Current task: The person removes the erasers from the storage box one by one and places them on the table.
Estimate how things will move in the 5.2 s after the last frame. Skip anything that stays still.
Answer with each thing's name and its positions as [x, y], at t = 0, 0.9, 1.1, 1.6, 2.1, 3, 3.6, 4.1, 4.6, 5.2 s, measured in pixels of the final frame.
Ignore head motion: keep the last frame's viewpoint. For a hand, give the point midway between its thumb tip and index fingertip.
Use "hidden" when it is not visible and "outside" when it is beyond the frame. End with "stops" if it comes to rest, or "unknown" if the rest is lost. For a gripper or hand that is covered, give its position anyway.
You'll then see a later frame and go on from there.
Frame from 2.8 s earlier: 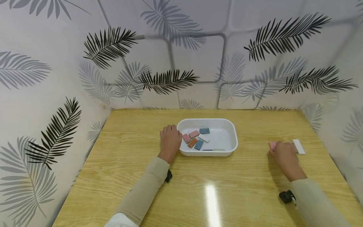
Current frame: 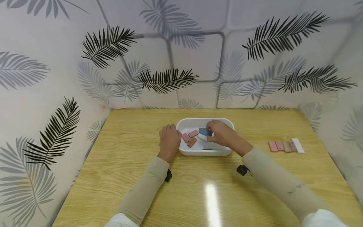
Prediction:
blue eraser: [207, 132] [259, 125] [265, 131] [266, 143] stops
right hand: [207, 132] [254, 128] [260, 134] [262, 145] [262, 145] [254, 137] [217, 133] [203, 136] stops

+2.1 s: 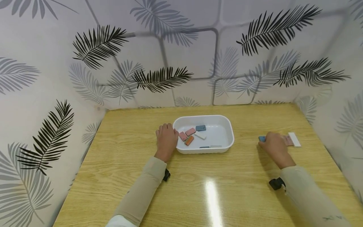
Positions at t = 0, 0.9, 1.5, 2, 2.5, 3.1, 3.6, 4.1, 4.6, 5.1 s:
white eraser: [201, 136] [201, 136] [201, 136] [201, 136] [198, 135] [198, 133] [213, 126] [261, 137] [300, 155] [301, 150]
right hand: [258, 141] [251, 133] [214, 130] [200, 134] [200, 134] [200, 134] [213, 127] [256, 136] [290, 153] [292, 151]

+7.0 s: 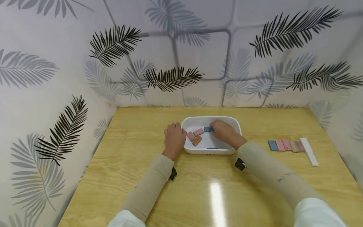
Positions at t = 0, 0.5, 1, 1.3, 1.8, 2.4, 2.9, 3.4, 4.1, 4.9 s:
blue eraser: [209, 129] [208, 129] [217, 127] [232, 125] [275, 135] [307, 154] stops
right hand: [211, 128] [210, 130] [216, 128] [231, 126] [267, 136] [297, 153] [296, 156] [296, 157] [253, 134] [222, 144]

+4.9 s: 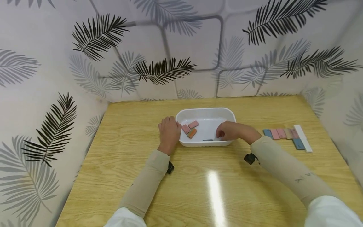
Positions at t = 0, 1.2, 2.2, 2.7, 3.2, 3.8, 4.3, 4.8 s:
pale beige eraser: [218, 139] [232, 126] [288, 136] [292, 141] [291, 141] [292, 143] stops
right hand: [217, 136] [230, 127] [281, 137] [285, 143] [285, 143] [262, 131] [219, 131] [208, 138]

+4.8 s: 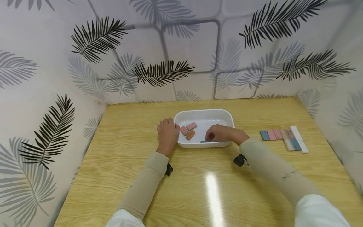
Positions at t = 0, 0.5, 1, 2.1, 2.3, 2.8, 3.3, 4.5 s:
blue eraser: [205, 141] [203, 140] [209, 130] [282, 142] stops
right hand: [206, 139] [204, 138] [211, 131] [274, 143] [275, 144] [275, 144] [274, 145] [244, 128]

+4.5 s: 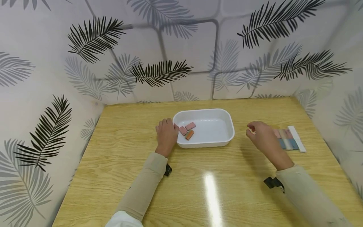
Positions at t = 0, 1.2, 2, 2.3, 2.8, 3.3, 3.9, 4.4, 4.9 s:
orange eraser: [189, 135] [189, 135] [191, 135] [196, 129] [224, 126] [258, 133] [275, 146] stops
right hand: [243, 128] [191, 132] [192, 132] [199, 129] [223, 127] [254, 134] [270, 146] stops

